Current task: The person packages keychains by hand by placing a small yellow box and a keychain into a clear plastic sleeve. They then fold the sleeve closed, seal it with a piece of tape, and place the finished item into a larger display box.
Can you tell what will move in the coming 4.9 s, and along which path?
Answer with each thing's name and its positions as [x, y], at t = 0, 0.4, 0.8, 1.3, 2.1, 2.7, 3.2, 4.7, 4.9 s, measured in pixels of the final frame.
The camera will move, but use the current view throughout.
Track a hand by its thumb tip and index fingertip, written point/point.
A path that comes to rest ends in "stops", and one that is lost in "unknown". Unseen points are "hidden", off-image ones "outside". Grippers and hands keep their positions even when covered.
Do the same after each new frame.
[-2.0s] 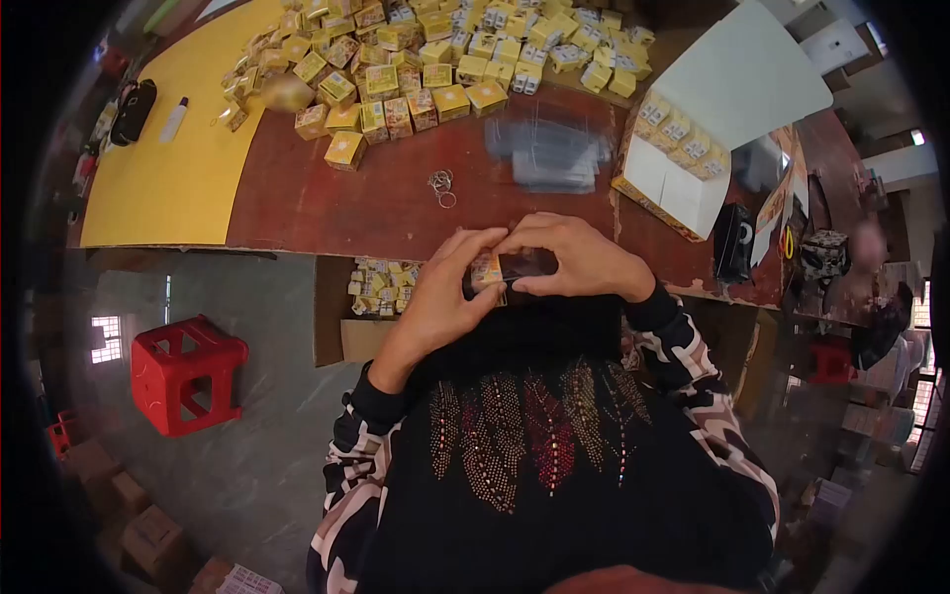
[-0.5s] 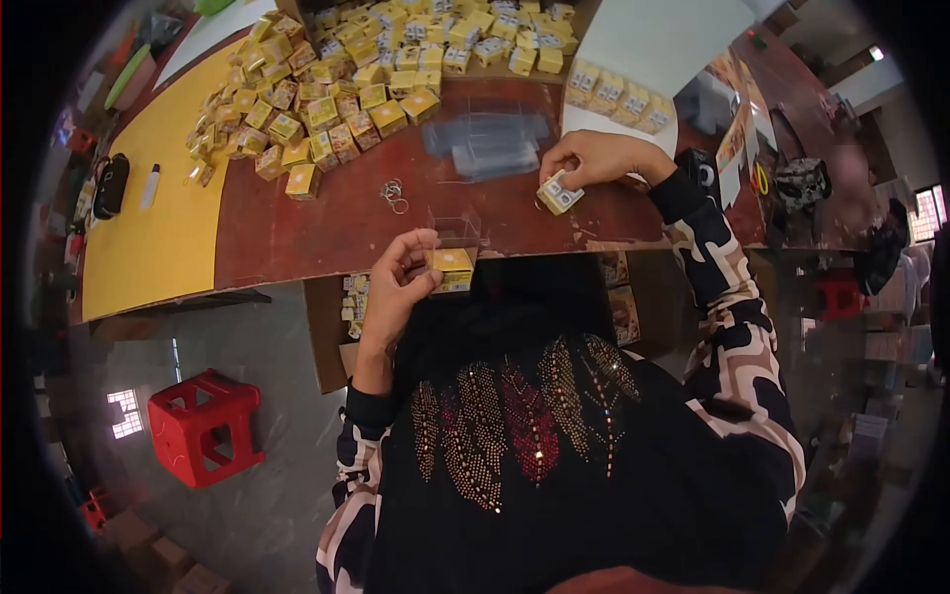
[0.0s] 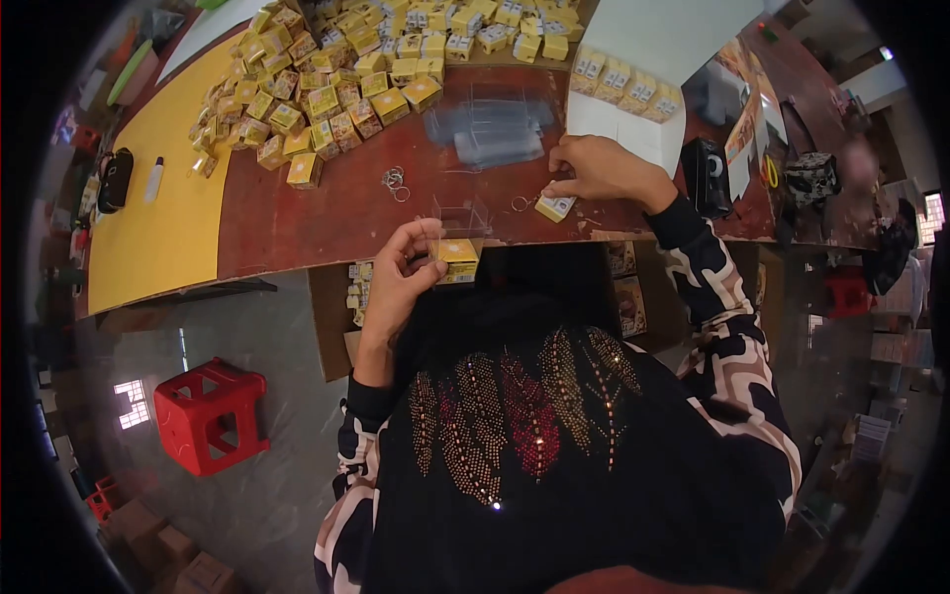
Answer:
clear plastic sleeve: [456, 248] [468, 247] [502, 270] [514, 257] [519, 273] [519, 310] [519, 309] [543, 278] [545, 276]
small yellow box: [454, 260] [465, 257] [496, 282] [510, 272] [519, 295] [520, 328] [520, 330] [540, 301] [544, 299]
yellow cube keychain: [555, 205] [550, 184] [525, 214] [519, 224] [519, 260] [518, 301] [519, 303] [542, 269] [546, 265]
left hand: [443, 266]/[439, 225] [452, 263]/[446, 218] [477, 282]/[486, 233] [499, 277]/[494, 229] [506, 287]/[494, 229] [506, 299]/[505, 279] [506, 284]/[509, 273] [530, 280]/[534, 260] [530, 273]/[534, 251]
right hand: [555, 199]/[563, 176] [562, 195]/[549, 162] [555, 222]/[521, 187] [541, 247]/[511, 206] [531, 261]/[517, 230] [525, 285]/[528, 278] [519, 279]/[525, 276] [729, 214]/[724, 211] [720, 215]/[715, 217]

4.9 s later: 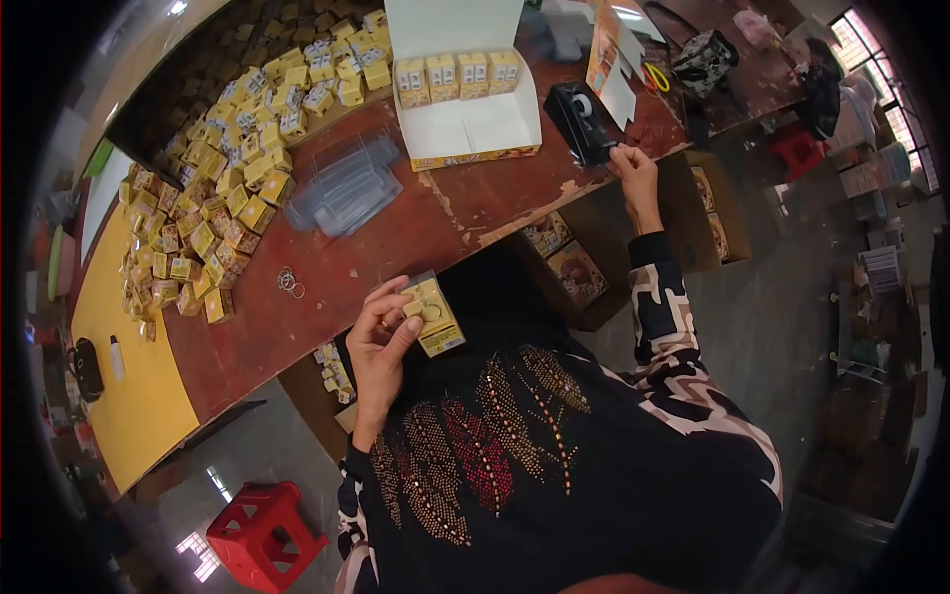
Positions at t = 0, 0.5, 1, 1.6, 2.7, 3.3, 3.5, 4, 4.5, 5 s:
clear plastic sleeve: [432, 315] [411, 276] [398, 277] [429, 294] [433, 297] [391, 262] [395, 265] [401, 272] [416, 269] [510, 287]
small yellow box: [441, 337] [424, 296] [432, 306] [441, 317] [444, 316] [409, 274] [413, 276] [416, 286] [432, 292] [505, 315]
yellow cube keychain: [427, 304] [407, 268] [396, 273] [424, 286] [427, 286] [374, 254] [379, 257] [386, 262] [406, 259] [510, 282]
left hand: [416, 319]/[410, 297] [410, 298]/[406, 279] [406, 303]/[402, 290] [420, 305]/[409, 285] [422, 304]/[411, 285] [363, 269]/[349, 252] [369, 271]/[353, 255] [375, 272]/[364, 253] [398, 278]/[379, 253] [482, 306]/[487, 289]
right hand: [612, 149]/[609, 154] [479, 243]/[467, 207] [418, 284]/[421, 245] [463, 260]/[445, 205] [610, 148]/[608, 152] [447, 286]/[443, 216] [428, 290]/[419, 232] [429, 310]/[415, 296] [481, 255]/[439, 192] [530, 299]/[460, 286]

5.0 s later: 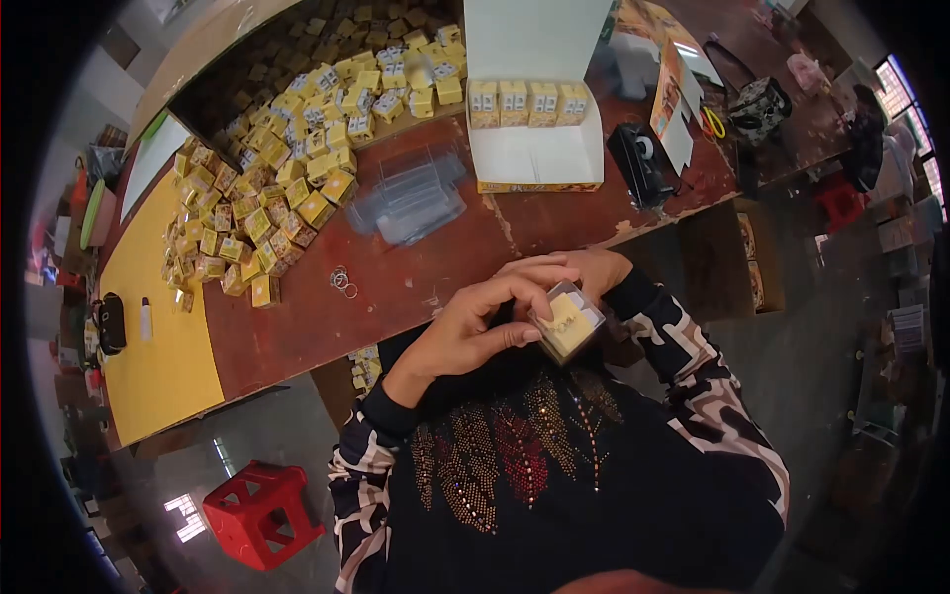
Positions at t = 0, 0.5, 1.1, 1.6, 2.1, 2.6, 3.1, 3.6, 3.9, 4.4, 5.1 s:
clear plastic sleeve: [567, 321] [511, 117] [484, 123] stops
small yellow box: [558, 346] [508, 131] [484, 136] stops
yellow cube keychain: [568, 316] [513, 108] [486, 114] stops
clear plastic sleeve: hidden hidden [425, 173] [421, 180] [433, 300] [392, 334] [364, 349] [383, 331] [420, 334] [424, 333] [431, 331]
small yellow box: hidden hidden hidden hidden hidden hidden [312, 179] [401, 216] [465, 220] [467, 238] [435, 279]
left hand: [541, 336]/[549, 322] [502, 221]/[507, 184] [416, 165]/[405, 122] [395, 189]/[395, 177] [434, 323]/[405, 265] [367, 337]/[383, 314] [337, 345]/[346, 323] [375, 342]/[368, 315] [408, 337]/[399, 305] unknown
right hand: [582, 333]/[516, 312] [512, 131]/[517, 112] [501, 138]/[519, 109] [463, 179]/[454, 155] [444, 301]/[421, 277] [355, 183]/[358, 170] [319, 191]/[320, 159] [424, 213]/[385, 192] [494, 229]/[453, 200] [477, 233]/[459, 221] [468, 278]/[441, 241]

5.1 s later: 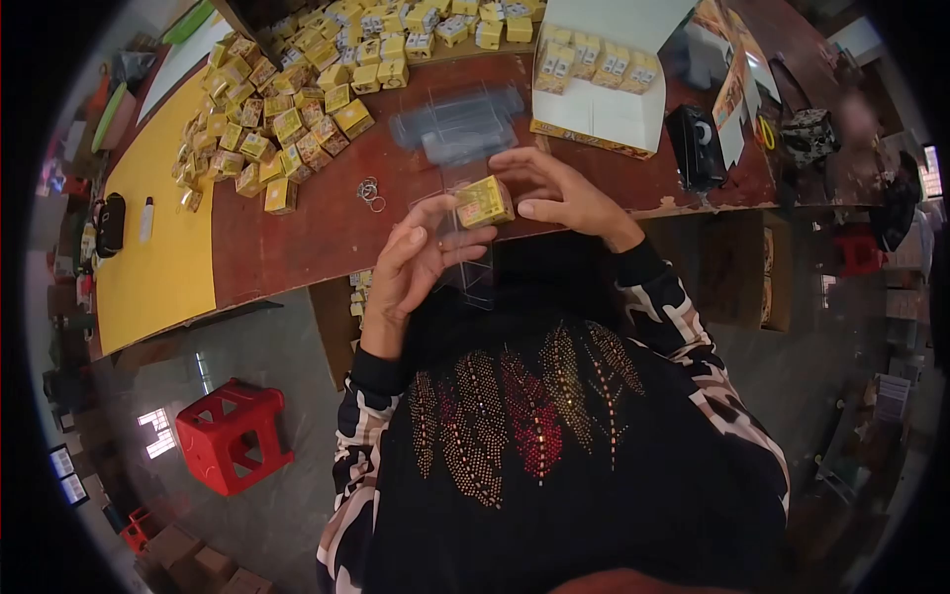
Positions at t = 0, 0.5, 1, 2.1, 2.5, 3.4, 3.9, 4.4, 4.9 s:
clear plastic sleeve: [469, 255] [486, 235] [492, 236] [499, 238] [499, 244] [495, 252] [493, 251] [462, 231] [437, 246]
small yellow box: [484, 202] [527, 151] [500, 169] [498, 189] [498, 213] [492, 221] [493, 229] [446, 211] [433, 266]
left hand: [421, 226]/[458, 198] [476, 243]/[469, 197] [484, 244]/[469, 197] [489, 240]/[477, 200] [494, 236]/[473, 183] [488, 239]/[453, 188] [494, 248]/[466, 188] [448, 230]/[427, 199] [434, 275]/[428, 231]
right hand: [520, 209]/[495, 166] [548, 165]/[551, 128] [525, 186]/[519, 153] [519, 193]/[509, 170] [513, 212]/[503, 191] [505, 215]/[513, 204] [495, 206]/[496, 204] [480, 239]/[471, 186] [493, 40]/[501, 24]

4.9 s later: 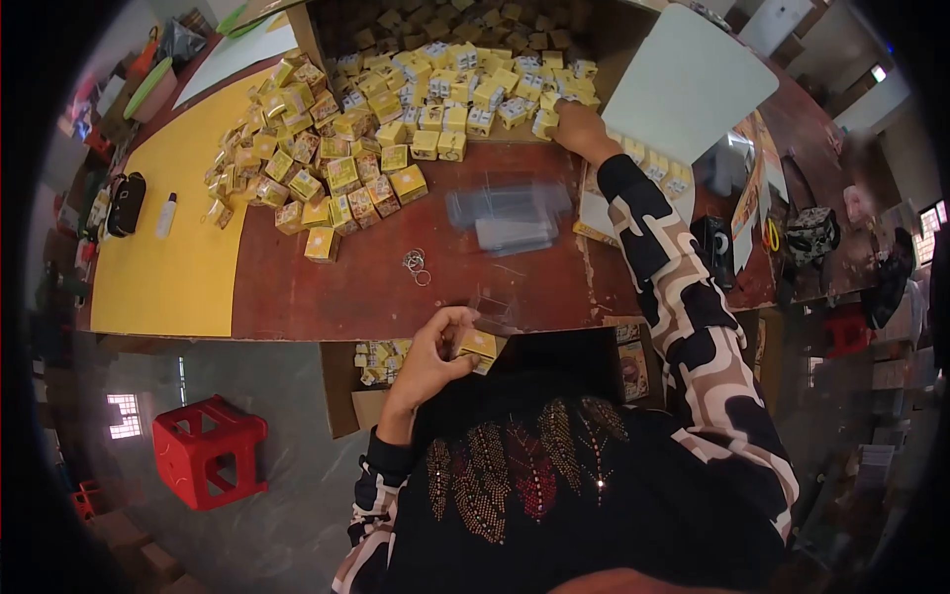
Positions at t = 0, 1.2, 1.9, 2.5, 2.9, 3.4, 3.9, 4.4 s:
clear plastic sleeve: [484, 333] [474, 326] [453, 309] [475, 316] [483, 317] [503, 321] [520, 332] [526, 359]
small yellow box: [478, 350] [486, 350] [457, 337] [473, 336] [481, 334] [496, 335] [525, 359] [526, 381]
yellow cube keychain: [548, 122] [531, 292] [555, 290] [551, 283] [552, 286] [550, 278] [521, 325] [527, 352]
left hand: [479, 360]/[476, 316] [460, 360]/[498, 287] [452, 344]/[455, 292] [476, 342]/[470, 300] [481, 338]/[467, 299] [503, 347]/[489, 301] [525, 359]/[495, 291] [524, 356]/[513, 319]
right hand: [549, 132]/[558, 116] [533, 320]/[543, 257] [558, 306]/[547, 274] [571, 293]/[574, 276] [567, 294]/[572, 263] [549, 291]/[559, 254] [536, 340]/[533, 288] [537, 350]/[536, 327]

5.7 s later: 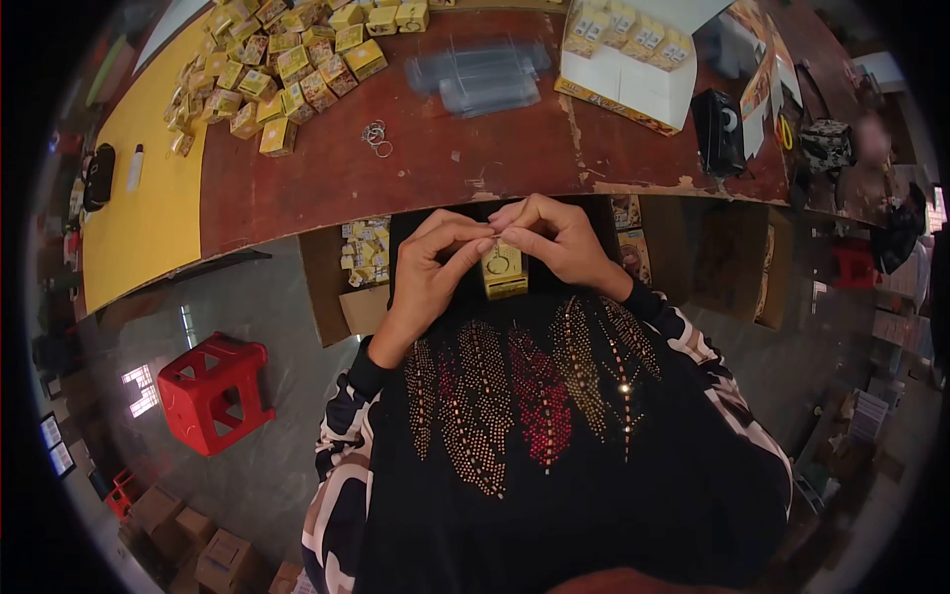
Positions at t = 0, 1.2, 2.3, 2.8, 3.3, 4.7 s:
clear plastic sleeve: [503, 263] [518, 222] [537, 196] [535, 170] [534, 170] [552, 207]
small yellow box: [506, 285] [519, 249] [542, 221] [539, 195] [536, 193] [554, 231]
yellow cube keychain: [502, 257] [517, 210] [534, 182] [537, 162] [534, 164] [552, 194]
left hand: [488, 246]/[487, 235] [502, 230]/[502, 193] [516, 191]/[509, 152] [529, 202]/[539, 174] [524, 200]/[539, 176] [543, 213]/[546, 175]
right hand: [507, 237]/[510, 237] [738, 153]/[732, 152] [744, 182]/[741, 184] [578, 179]/[579, 137] [556, 175]/[570, 143] [738, 172]/[733, 169]

